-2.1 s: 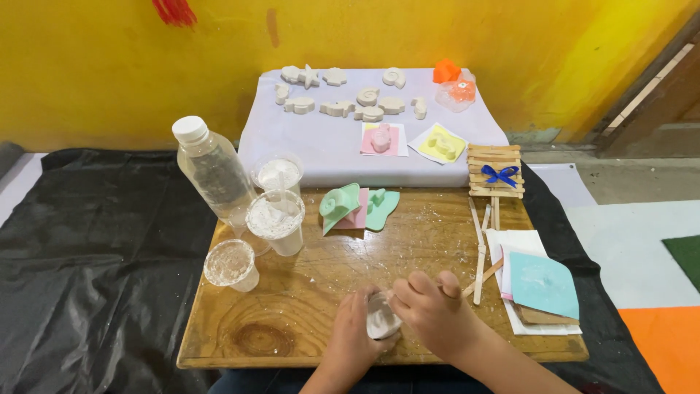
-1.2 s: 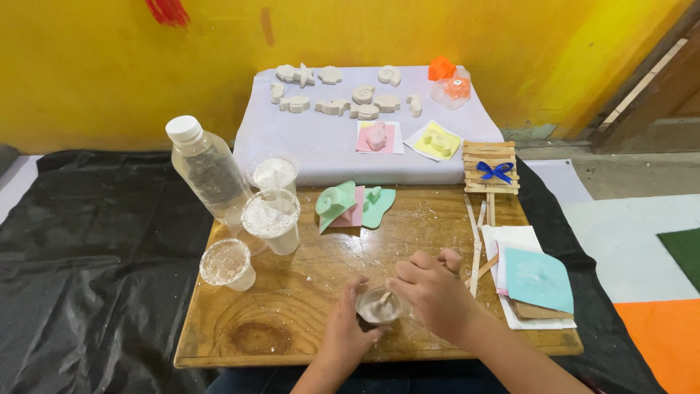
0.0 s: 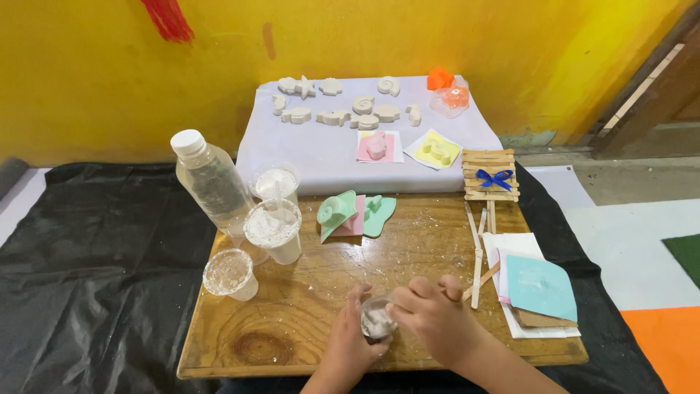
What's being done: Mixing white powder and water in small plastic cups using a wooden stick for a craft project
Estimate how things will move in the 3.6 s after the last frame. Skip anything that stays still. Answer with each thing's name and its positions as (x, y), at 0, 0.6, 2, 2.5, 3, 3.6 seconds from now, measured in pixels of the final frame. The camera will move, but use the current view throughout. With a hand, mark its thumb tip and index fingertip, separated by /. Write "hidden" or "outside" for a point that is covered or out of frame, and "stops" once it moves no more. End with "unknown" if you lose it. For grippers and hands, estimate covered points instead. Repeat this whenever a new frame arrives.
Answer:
clear plastic water bottle: (215, 189) (215, 189) (214, 186) (120, 168) (213, 236) (306, 304)
white bottle cap: (188, 142) (188, 142) (190, 144) (55, 128) (164, 193) (296, 271)
wooden stirring stick: (388, 315) (383, 313) (397, 303) (397, 303) (397, 303) hidden
left hand: (389, 342)/(369, 287) (390, 341)/(371, 290) (239, 192)/(190, 164) (159, 169)/(56, 146) unknown
right hand: (401, 310)/(397, 318) (395, 308)/(391, 308) (475, 298)/(467, 299) (488, 285)/(482, 281) (372, 332)/(368, 250) (282, 297)/(323, 269)

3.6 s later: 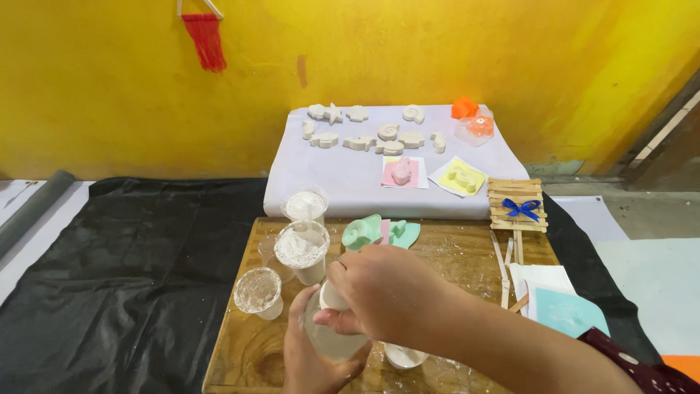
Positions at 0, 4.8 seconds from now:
white bottle cap: (330, 295) (441, 320)
right hand: (316, 321)/(356, 295) (451, 328)/(449, 300)

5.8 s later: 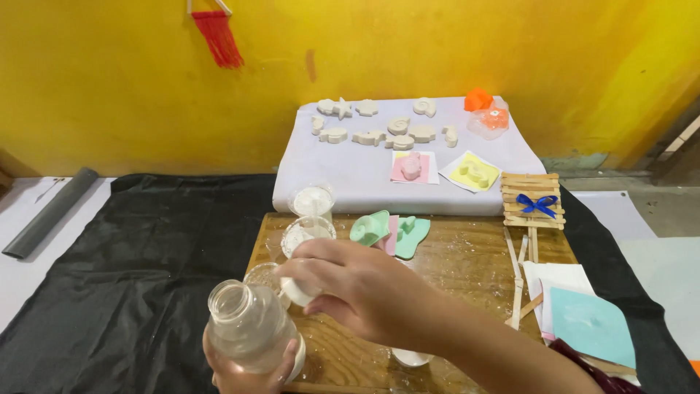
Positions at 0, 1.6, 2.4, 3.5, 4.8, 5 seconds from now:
clear plastic water bottle: (256, 334) (242, 340) (258, 330) stops
white bottle cap: (297, 285) hidden (230, 305) stops
left hand: (296, 341)/(209, 322) (300, 348)/(234, 317) (228, 324)/(229, 298) (419, 393)/(373, 325) (423, 369)/(402, 315) (426, 374)/(401, 317)
right hand: (307, 308)/(281, 274) (237, 304)/(230, 312) (350, 272)/(350, 237) (449, 340)/(438, 329) (424, 341)/(422, 346) (434, 337)/(421, 345)

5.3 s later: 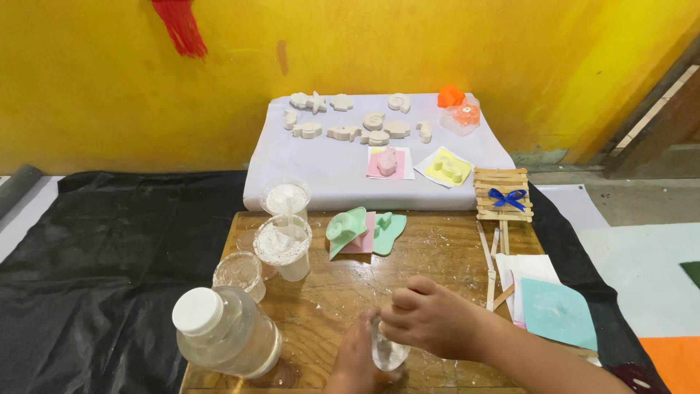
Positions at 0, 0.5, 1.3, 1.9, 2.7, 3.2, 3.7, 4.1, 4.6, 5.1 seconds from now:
wooden stirring stick: hidden hidden (387, 343) (392, 344) (399, 345) (399, 332) (384, 343) (387, 335) (388, 335) (388, 329)
right hand: (398, 324)/(392, 324) (407, 338)/(405, 334) (405, 335)/(396, 338) (421, 323)/(407, 335) (426, 328)/(413, 344) (439, 328)/(416, 335) (412, 332)/(395, 339) (409, 322)/(403, 329) (409, 324)/(402, 331) (423, 319)/(406, 329)

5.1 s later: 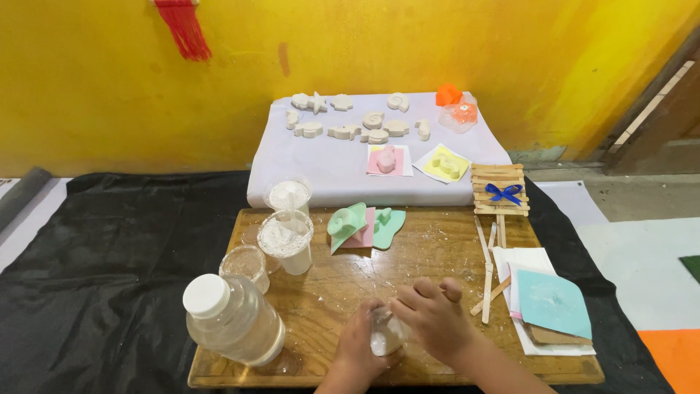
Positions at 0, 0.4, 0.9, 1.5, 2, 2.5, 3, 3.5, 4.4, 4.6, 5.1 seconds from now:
wooden stirring stick: (386, 317) (386, 333) (397, 324) (384, 325) (399, 325) (382, 322) (398, 325) (396, 335) (392, 320) (394, 341) (395, 338)
right hand: (420, 309)/(404, 318) (417, 322)/(399, 329) (433, 315)/(411, 321) (416, 315)/(396, 321) (436, 321)/(417, 326) (411, 319)/(393, 319) (434, 312)/(417, 323) (424, 319)/(408, 328) (418, 310)/(406, 320) (410, 327)/(403, 333) (415, 326)/(405, 330)

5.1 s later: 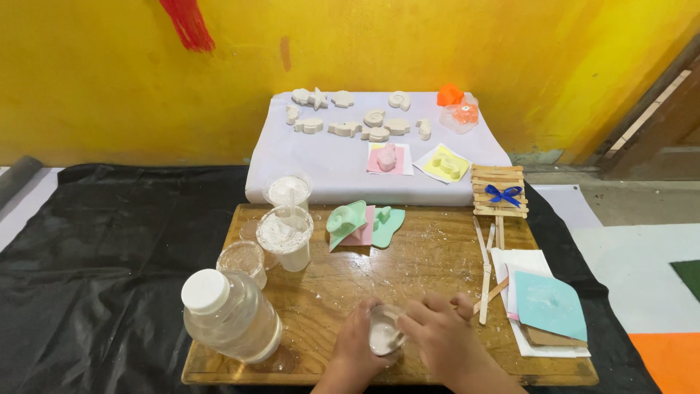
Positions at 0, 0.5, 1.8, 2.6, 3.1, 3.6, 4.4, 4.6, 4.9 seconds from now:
wooden stirring stick: (395, 338) (394, 338) (395, 319) (384, 333) (383, 338) (385, 335) (386, 320) (398, 333) (386, 317)
right hand: (415, 326)/(404, 330) (422, 331)/(408, 333) (434, 310)/(413, 314) (414, 318)/(399, 327) (421, 325)/(399, 331) (417, 324)/(398, 333) (433, 319)/(403, 321) (409, 325)/(406, 329) (414, 310)/(400, 318)

